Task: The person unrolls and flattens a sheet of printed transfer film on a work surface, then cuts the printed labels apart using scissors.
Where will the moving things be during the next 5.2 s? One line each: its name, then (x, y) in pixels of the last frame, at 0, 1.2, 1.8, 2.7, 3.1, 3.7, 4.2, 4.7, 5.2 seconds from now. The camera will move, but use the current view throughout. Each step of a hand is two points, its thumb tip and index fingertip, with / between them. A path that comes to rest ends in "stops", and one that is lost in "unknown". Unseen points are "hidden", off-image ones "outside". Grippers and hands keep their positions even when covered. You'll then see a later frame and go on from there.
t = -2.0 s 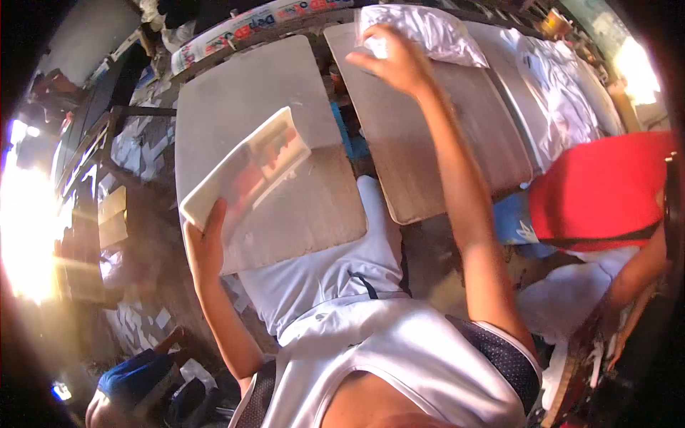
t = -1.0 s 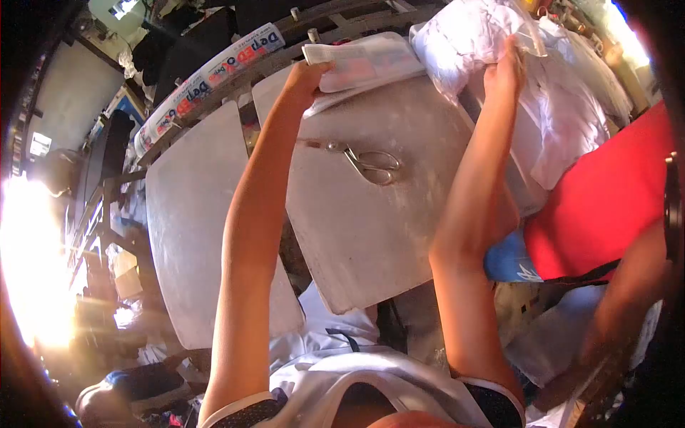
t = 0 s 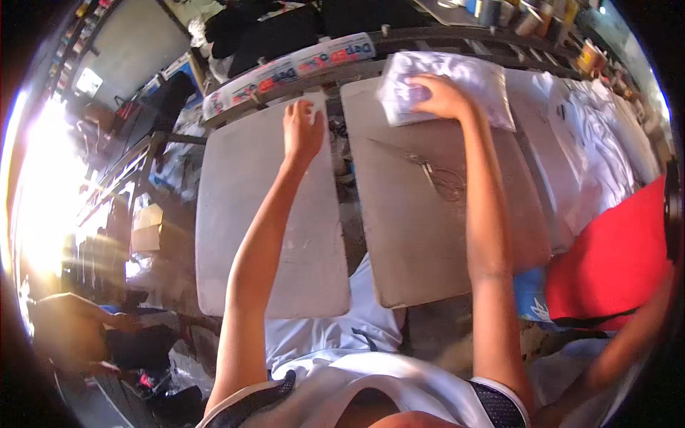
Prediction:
large printed transfer film sheet: (287, 73) (289, 74) (238, 68) (290, 255) (266, 280) (263, 278) (265, 269) (282, 249) (271, 247)
left hand: (322, 113)/(313, 105) (289, 143)/(272, 127) (263, 136)/(262, 128) (229, 301)/(237, 297) (229, 311)/(237, 303) (200, 331)/(201, 327) (197, 335)/(199, 326) (256, 357)/(256, 344) (268, 365)/(272, 359)
right hand: (414, 109)/(410, 80) (292, 69)/(281, 57) (180, 55)/(182, 41) (280, 241)/(275, 209) (265, 295)/(242, 245) (309, 206)/(283, 156) (325, 186)/(307, 143) (270, 108)/(269, 93) (280, 144)/(272, 126)

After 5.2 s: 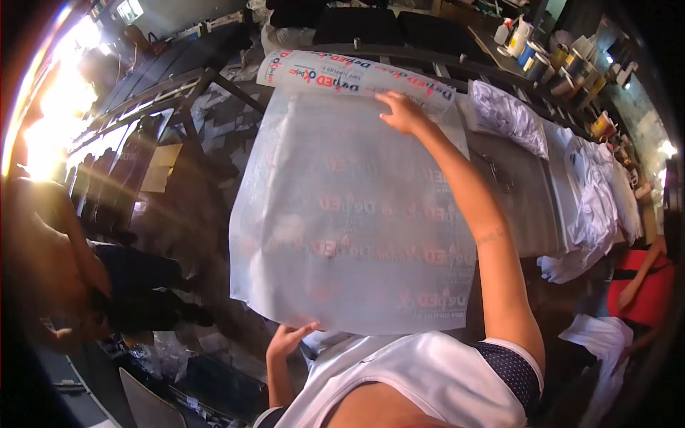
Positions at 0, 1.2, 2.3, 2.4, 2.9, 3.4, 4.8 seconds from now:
large printed transfer film sheet: (353, 198) (377, 227) (379, 247) (372, 242) (363, 252) (362, 229) (236, 315)
metal scissors: (492, 169) (492, 166) (527, 258) (501, 284) (445, 327) (473, 268) hidden
left hand: (313, 325)/(315, 320) (335, 329)/(343, 318) (387, 317)/(408, 311) (366, 311)/(389, 309) (363, 314)/(377, 312) (302, 303)/(311, 293) (165, 337)/(158, 324)
right hand: (383, 112)/(381, 95) (499, 177)/(504, 171) (529, 280)/(521, 269) (508, 312)/(499, 302) (442, 352)/(441, 347) (471, 301)/(469, 301) (172, 263)/(190, 247)

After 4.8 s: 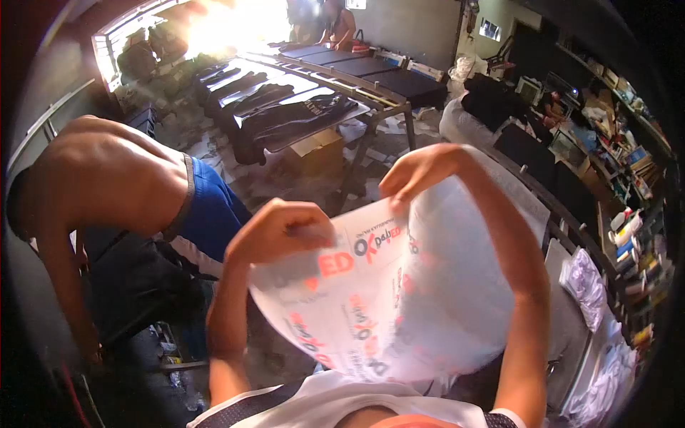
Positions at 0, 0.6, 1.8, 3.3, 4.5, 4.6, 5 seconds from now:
large printed transfer film sheet: (417, 273) (387, 208) (545, 253) (475, 265) (470, 325) stops
metal scissors: hidden hidden (582, 331) (558, 363) (468, 426) outside (468, 408)
left hand: (329, 245)/(329, 232) (263, 39)/(272, 16) (573, 116)/(571, 103) (438, 354)/(444, 352) (453, 379)/(440, 388) (454, 381)/(441, 389) (455, 385)/(442, 392)
right hand: (394, 209)/(396, 212) (494, 172)/(488, 153) (537, 354)/(533, 346) (557, 365)/(553, 368) outside outside outside

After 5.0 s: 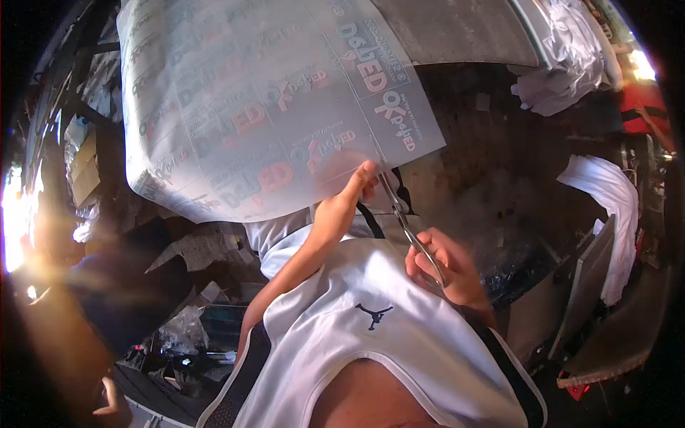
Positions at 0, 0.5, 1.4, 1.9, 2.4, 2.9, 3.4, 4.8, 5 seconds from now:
large printed transfer film sheet: (268, 102) (271, 113) (256, 94) (249, 104) (248, 116) (243, 111) (241, 111) (227, 99) (223, 98)
metal scissors: (405, 223) (396, 210) (373, 183) (353, 154) (333, 135) (311, 104) (290, 61) outside outside
left hand: (368, 164)/(371, 178) (369, 165)/(367, 185) (369, 177)/(363, 192) (369, 185)/(365, 187) (365, 188)/(364, 188) (360, 193)/(354, 174) (360, 193)/(352, 178) (372, 221)/(372, 214) (373, 222)/(368, 215)
right hand: (417, 255)/(416, 253) (414, 252)/(417, 250) (401, 241)/(407, 236) (395, 219)/(399, 213) (383, 197)/(384, 195) (365, 167)/(366, 167) (346, 122)/(349, 129) (293, 16)/(306, 35) (286, 6)/(299, 26)

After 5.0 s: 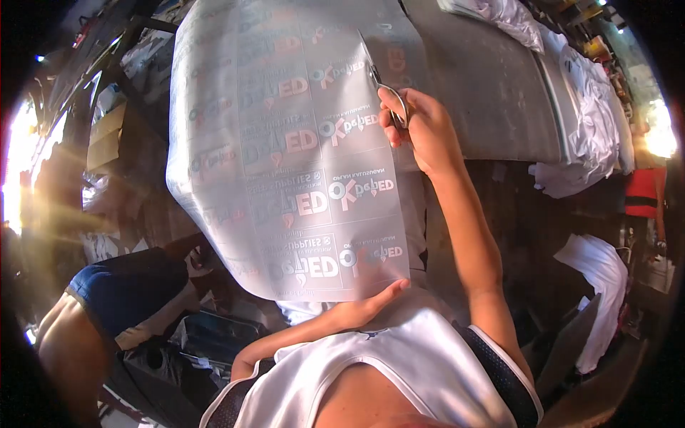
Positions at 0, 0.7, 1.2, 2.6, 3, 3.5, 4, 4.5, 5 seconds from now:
large printed transfer film sheet: (291, 144) (292, 136) (286, 124) (283, 114) (277, 108) (275, 103) (271, 100) (264, 99) (259, 99)
metal scissors: (377, 79) (371, 58) (363, 36) (354, 4) outside outside outside outside outside
left hand: (403, 289)/(399, 281) (402, 287)/(398, 284) (400, 286)/(401, 280) (393, 294)/(399, 286) (393, 293)/(390, 274) (391, 295)/(386, 278) (376, 314)/(370, 295) (352, 328)/(340, 296) (321, 341)/(315, 312)
right hand: (384, 89)/(388, 111) (376, 62)/(377, 83) (368, 41)/(370, 62) (354, 5)/(359, 22) outside/(355, 13) outside/(350, 3) outside outside outside

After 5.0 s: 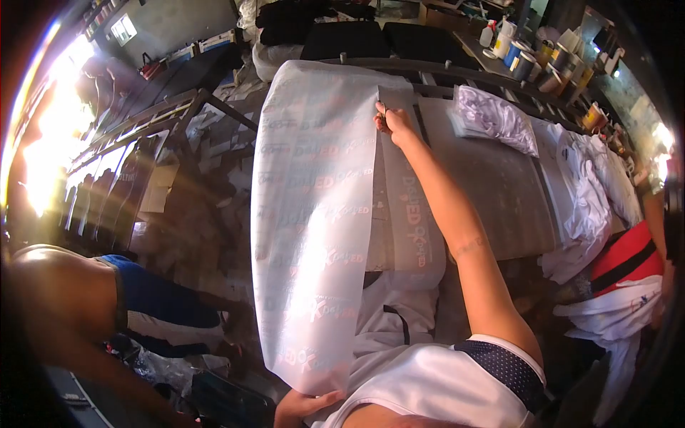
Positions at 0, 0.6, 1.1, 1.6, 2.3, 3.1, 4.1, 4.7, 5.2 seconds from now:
large printed transfer film sheet: (316, 214) (312, 212) (304, 213) (299, 211) (307, 193) (308, 228) (303, 208) stops
metal scissors: (380, 104) (381, 98) (378, 93) (376, 90) (382, 70) (319, 140) stops
narrow strip of printed film: hidden hidden hidden hidden (408, 193) (408, 193) (391, 219) (332, 198) (360, 174)
left hand: (340, 395)/(338, 375) (320, 397)/(328, 395) (298, 400)/(307, 393) (290, 395)/(298, 387) (294, 391)/(300, 378) (296, 402)/(292, 400) (372, 283)/(371, 268) (260, 226)/(258, 203) (325, 205)/(309, 181)
right hand: (375, 102)/(375, 114) (376, 97)/(377, 108) (374, 90)/(375, 100) (372, 87)/(373, 98) (380, 66)/(379, 73) (334, 150)/(334, 144) (336, 158)/(339, 147) (337, 156)/(340, 147) (337, 153)/(346, 149)

